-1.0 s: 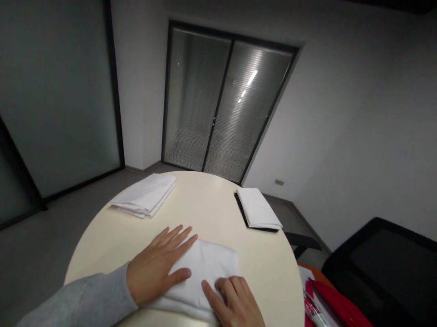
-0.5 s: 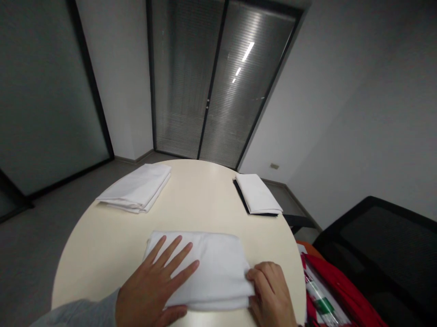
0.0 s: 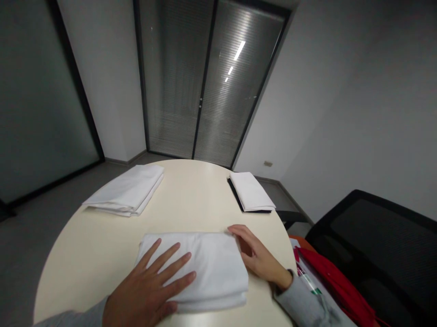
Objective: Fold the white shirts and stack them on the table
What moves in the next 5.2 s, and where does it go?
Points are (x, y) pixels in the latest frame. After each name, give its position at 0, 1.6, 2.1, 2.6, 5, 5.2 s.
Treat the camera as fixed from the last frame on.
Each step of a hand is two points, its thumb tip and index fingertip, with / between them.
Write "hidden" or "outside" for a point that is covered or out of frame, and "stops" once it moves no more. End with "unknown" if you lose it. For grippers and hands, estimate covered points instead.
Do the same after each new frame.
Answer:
folded white shirt: (198, 270) (194, 262) (186, 255) (186, 259) (182, 248) (189, 248)
right hand: (236, 252)/(227, 232) (234, 240)/(225, 238) (191, 284)/(191, 243) (190, 285)/(189, 246) (203, 276)/(198, 241) (212, 256)/(210, 232)

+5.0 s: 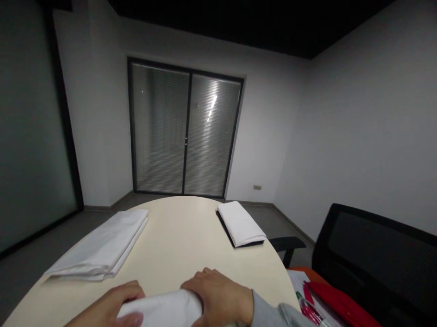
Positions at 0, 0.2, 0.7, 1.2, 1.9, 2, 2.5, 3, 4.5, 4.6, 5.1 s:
folded white shirt: (163, 311) (170, 309) (187, 303) (195, 303) (241, 218) stops
white long-sleeved shirt: (102, 242) (102, 242) (102, 242) (102, 242) (102, 242) (102, 242) (102, 242) (111, 220) (182, 257) (181, 258) (178, 263)
left hand: (147, 308)/(145, 311) (155, 271)/(155, 265) (164, 269)/(170, 259) (162, 264)/(169, 260) (162, 261)/(166, 263) (163, 263)/(166, 263) (126, 255)/(126, 236) (102, 229)/(98, 231) (183, 247)/(189, 239) (180, 263)/(185, 251) (169, 257)/(175, 249)
right hand: outside/(183, 297) (197, 314)/(196, 281) (205, 294)/(207, 278) (208, 285)/(204, 280) (244, 212)/(246, 213) (244, 213)/(248, 212) (178, 267)/(173, 253) (176, 278)/(169, 268) (209, 263)/(207, 249) (206, 267)/(204, 247) (214, 259)/(213, 239)

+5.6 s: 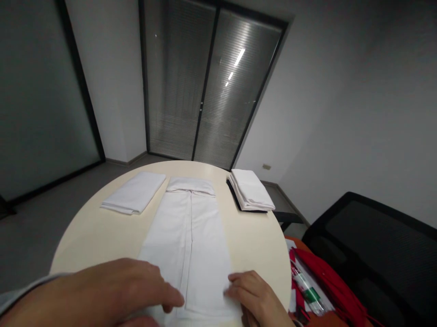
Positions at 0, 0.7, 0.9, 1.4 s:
white long-sleeved shirt: (188, 245) (190, 227) (193, 221) (193, 219)
left hand: (158, 313)/(171, 290) (188, 181)/(194, 180) (194, 172)/(197, 170) (207, 192)/(207, 186)
right hand: (245, 308)/(223, 302) (191, 286)/(184, 258) (191, 272)/(185, 257) (187, 263)/(187, 256)

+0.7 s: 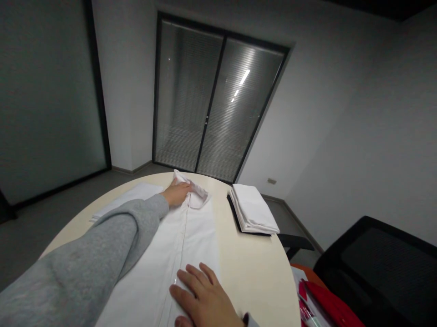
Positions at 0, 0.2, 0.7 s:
white long-sleeved shirt: (181, 250) (184, 243) (184, 241)
left hand: (185, 195)/(191, 194) (192, 186)/(196, 184) (204, 208)/(205, 201)
right hand: outside/(170, 290) (176, 308)/(171, 288) (172, 296)/(173, 288)

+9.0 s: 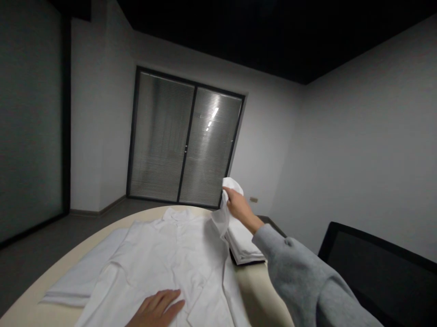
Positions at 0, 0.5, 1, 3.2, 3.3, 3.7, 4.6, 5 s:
white long-sleeved shirt: (174, 268) (160, 275) (164, 279) hidden hidden (172, 311) (168, 311) (170, 300)
left hand: outside/(184, 305) (174, 312)/(182, 306) (170, 313)/(180, 306) unknown
right hand: (231, 199)/(224, 187) (187, 274)/(174, 261) (204, 215)/(200, 204) unknown

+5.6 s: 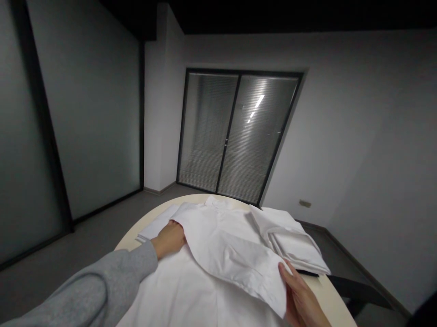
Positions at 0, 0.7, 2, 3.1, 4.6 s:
white long-sleeved shirt: (215, 265) (217, 267) (215, 267) (213, 241) (206, 263)
left hand: (186, 237)/(195, 227) (189, 246)/(195, 238) (218, 239)/(219, 227) (309, 219)/(312, 219) (216, 267)/(218, 269)
right hand: (278, 263)/(272, 253) (283, 292)/(275, 279) (258, 306)/(253, 274) (259, 307)/(252, 276) (237, 228)/(239, 225)

